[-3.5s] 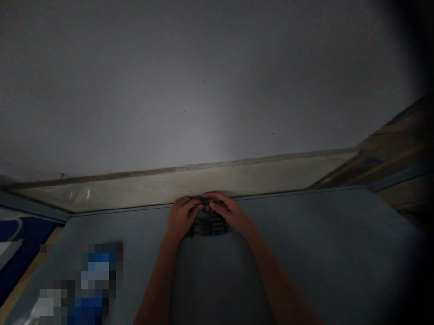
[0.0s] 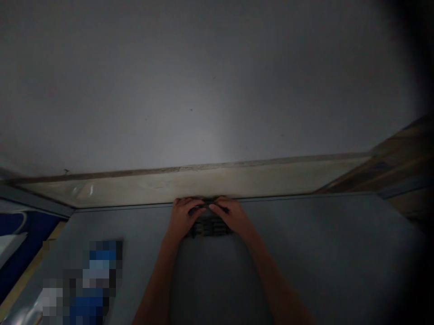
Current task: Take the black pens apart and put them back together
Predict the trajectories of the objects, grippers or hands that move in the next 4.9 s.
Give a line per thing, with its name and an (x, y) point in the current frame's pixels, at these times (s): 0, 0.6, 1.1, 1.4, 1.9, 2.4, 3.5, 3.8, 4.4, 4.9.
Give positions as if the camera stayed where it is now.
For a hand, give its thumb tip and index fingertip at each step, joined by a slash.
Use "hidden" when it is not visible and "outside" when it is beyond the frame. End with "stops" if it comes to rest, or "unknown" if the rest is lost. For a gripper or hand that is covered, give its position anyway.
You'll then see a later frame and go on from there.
black pen: (206, 206) (206, 206) (206, 206) (207, 206) (207, 207) (206, 206) (204, 204) (205, 200) (206, 203) (215, 246)
left hand: (204, 208)/(205, 203) (204, 209)/(205, 203) (206, 210)/(205, 205) (206, 210)/(205, 203) (206, 210)/(205, 206) (204, 209)/(205, 204) (200, 205)/(202, 208) (199, 203)/(201, 201) (190, 205)/(194, 200) (194, 251)/(194, 248)
right hand: (210, 206)/(212, 213) (211, 206)/(211, 212) (211, 203)/(214, 217) (211, 205)/(213, 216) (210, 204)/(214, 218) (210, 204)/(215, 215) (208, 206)/(211, 215) (213, 203)/(212, 211) (223, 201)/(220, 208) (243, 241)/(237, 249)

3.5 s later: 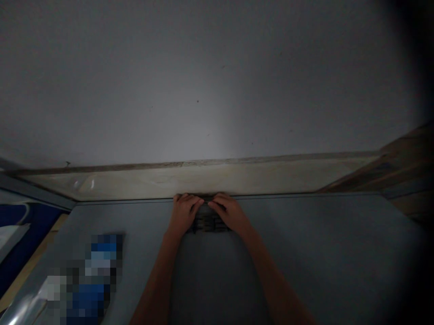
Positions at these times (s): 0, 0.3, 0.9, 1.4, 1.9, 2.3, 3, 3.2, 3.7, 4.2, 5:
black pen: (206, 200) (207, 197) (208, 199) (216, 242) (210, 241) (213, 243) (216, 244) (217, 246) (222, 248) (226, 252) (241, 265)
left hand: (202, 201)/(204, 204) (201, 199)/(203, 198) (192, 200)/(196, 195) (196, 246)/(196, 243) (187, 237)/(191, 229) (198, 246)/(200, 235) (201, 244)/(203, 238) (202, 247)/(204, 241) (212, 253)/(212, 244) (218, 261)/(218, 248) (238, 288)/(236, 284)
right hand: (210, 203)/(213, 211) (215, 199)/(214, 207) (226, 198)/(222, 205) (245, 238)/(238, 245) (229, 248)/(226, 250) (234, 244)/(236, 260) (234, 251)/(230, 240) (237, 247)/(234, 251) (242, 238)/(247, 257) (246, 237)/(256, 262) (249, 249)/(239, 254)

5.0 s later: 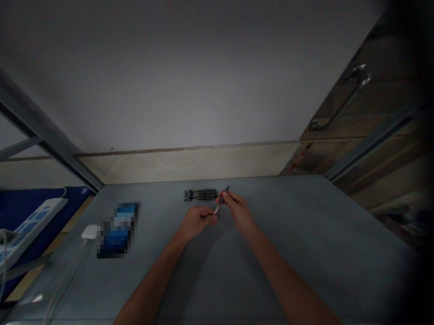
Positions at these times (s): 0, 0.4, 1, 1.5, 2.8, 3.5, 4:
black pen: (219, 205) (217, 200) (202, 209) (217, 204) (223, 212) stops
left hand: (217, 217)/(217, 220) (218, 214)/(217, 215) (191, 192)/(199, 200) (212, 213)/(211, 216) (209, 203)/(220, 222) (206, 201)/(220, 221) (206, 201)/(219, 221)

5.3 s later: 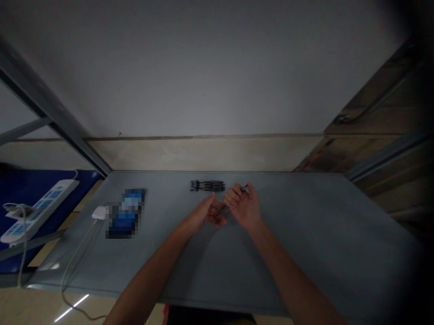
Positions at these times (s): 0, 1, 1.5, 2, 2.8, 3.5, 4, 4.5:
black pen: (231, 202) (230, 201) (231, 202) (230, 203) (229, 203) (230, 203) (218, 190) (200, 196)
left hand: (215, 192)/(227, 210) (223, 199)/(228, 210) (229, 207)/(227, 211) (228, 209)/(227, 213) (226, 210)/(226, 214) (228, 209)/(226, 213) (210, 189)/(211, 196) (196, 181)/(198, 190)
right hand: (245, 182)/(244, 195) (247, 181)/(244, 194) (246, 183)/(246, 195) (244, 184)/(244, 196) (244, 184)/(243, 196) (245, 184)/(244, 198) (239, 182)/(228, 185) (205, 203)/(202, 205)

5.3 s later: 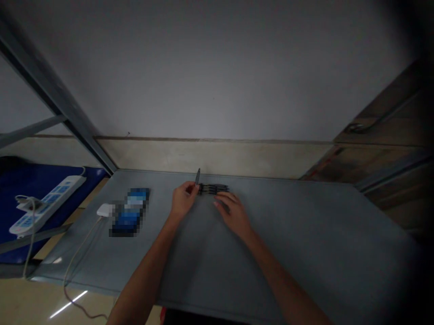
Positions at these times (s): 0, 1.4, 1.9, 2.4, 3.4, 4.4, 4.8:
black pen: (196, 183) (180, 190) stops
black pen: (212, 193) (213, 199) (215, 200) stops
left hand: (198, 186)/(198, 187) (212, 198)/(212, 193) (213, 204)/(217, 199) (215, 202)/(219, 202) (216, 202)/(215, 201) (217, 203)/(218, 201) (219, 205)/(217, 202)
right hand: (216, 203)/(212, 197) (220, 203)/(214, 199) (219, 203)/(214, 199) (221, 204)/(217, 205) (220, 202)/(219, 201) (220, 204)/(217, 196) (222, 202)/(217, 195)

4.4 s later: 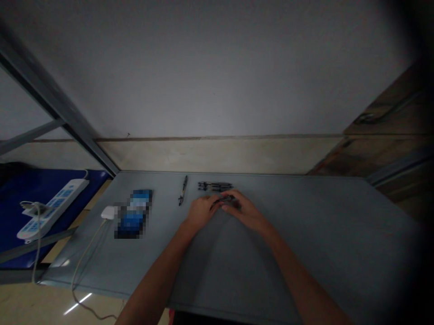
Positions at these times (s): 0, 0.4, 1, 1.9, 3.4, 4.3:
black pen: (219, 201) (220, 201) (214, 199) (210, 196) stops
black pen grip section: hidden hidden (236, 195) (247, 196) (271, 196) (271, 196)
left hand: (222, 203)/(223, 200) (224, 204)/(222, 201) (218, 199)/(218, 200) (214, 196)/(211, 198) (219, 197)/(216, 198) (216, 195)/(215, 202)
right hand: (225, 203)/(221, 195) (227, 201)/(221, 194) (239, 193)/(234, 192) (238, 193)/(233, 186) (231, 194)/(226, 194) (238, 189)/(225, 196)

